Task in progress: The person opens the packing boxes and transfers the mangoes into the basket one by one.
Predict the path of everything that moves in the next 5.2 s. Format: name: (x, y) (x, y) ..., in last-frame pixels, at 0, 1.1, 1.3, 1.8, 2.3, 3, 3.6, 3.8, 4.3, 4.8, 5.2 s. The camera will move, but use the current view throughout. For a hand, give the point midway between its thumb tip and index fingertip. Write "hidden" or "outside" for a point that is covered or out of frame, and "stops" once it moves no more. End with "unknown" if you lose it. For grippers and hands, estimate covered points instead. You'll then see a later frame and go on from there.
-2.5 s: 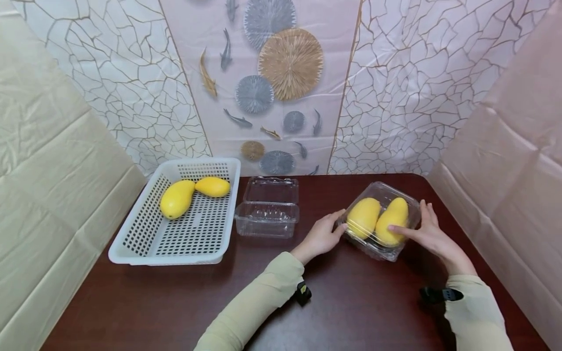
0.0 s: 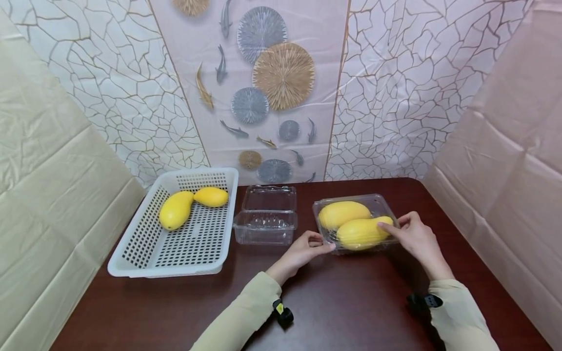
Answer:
right hand: (394, 223) (390, 222) (390, 222) (390, 221) (387, 213) (348, 230) (345, 230) (345, 229) (346, 228) (346, 227) (348, 224)

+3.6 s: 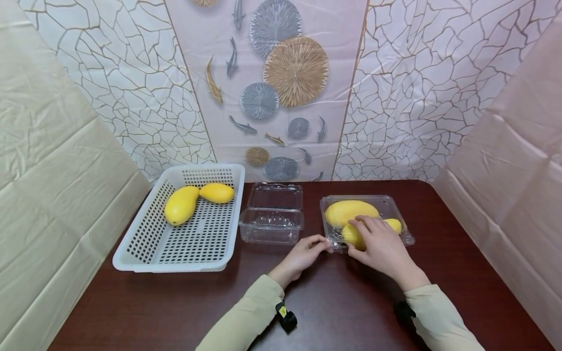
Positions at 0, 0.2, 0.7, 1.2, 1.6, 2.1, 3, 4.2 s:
right hand: (354, 233) (354, 231) (354, 230) (355, 230) (357, 226) (360, 220) (364, 230) (397, 224)

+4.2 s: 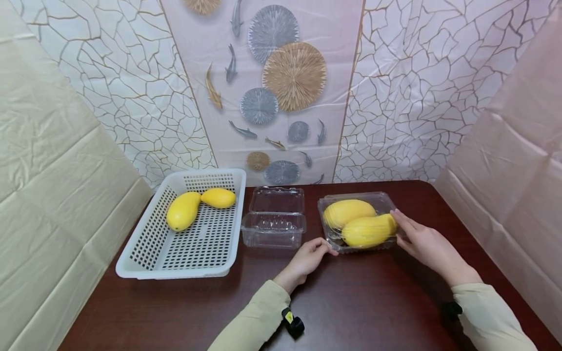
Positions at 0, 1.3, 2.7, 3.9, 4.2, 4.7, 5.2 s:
large clear plastic clamshell box: (361, 223) (362, 224) (365, 222) (364, 214) stops
right hand: (399, 225) (400, 225) (403, 202) (410, 169) (406, 167) (406, 164) (400, 166)

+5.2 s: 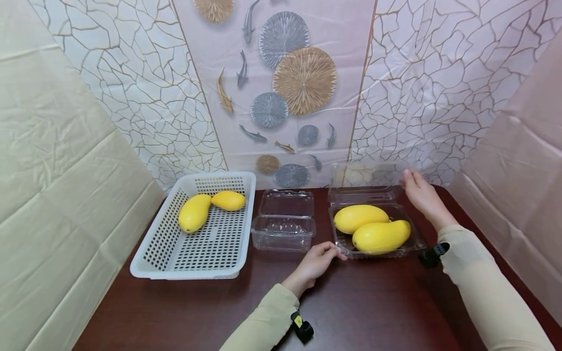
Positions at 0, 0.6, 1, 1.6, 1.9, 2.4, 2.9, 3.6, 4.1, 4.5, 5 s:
left hand: (346, 251) (346, 251) (344, 256) (344, 258) (345, 258) (345, 259) (345, 258) (345, 257) (346, 258) (346, 258) (344, 265)
right hand: (412, 170) (408, 173) (403, 178) (397, 189) (397, 194) (397, 200) (400, 202) (403, 213) (401, 220) stops

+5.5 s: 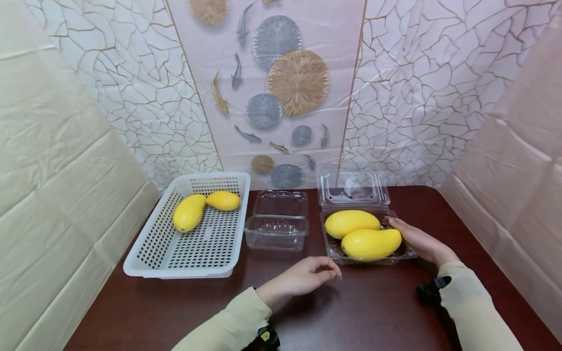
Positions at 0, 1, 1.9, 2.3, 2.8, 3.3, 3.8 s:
left hand: (343, 273) (356, 239) (367, 237) (373, 238) (376, 240) (376, 243) (370, 246)

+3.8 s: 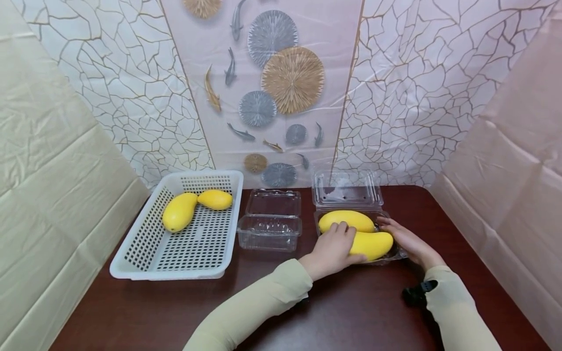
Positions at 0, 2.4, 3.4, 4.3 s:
long yellow mango: (365, 246) (361, 222) (276, 179) (211, 186)
left hand: (364, 246) (360, 219) (282, 180) (214, 187)

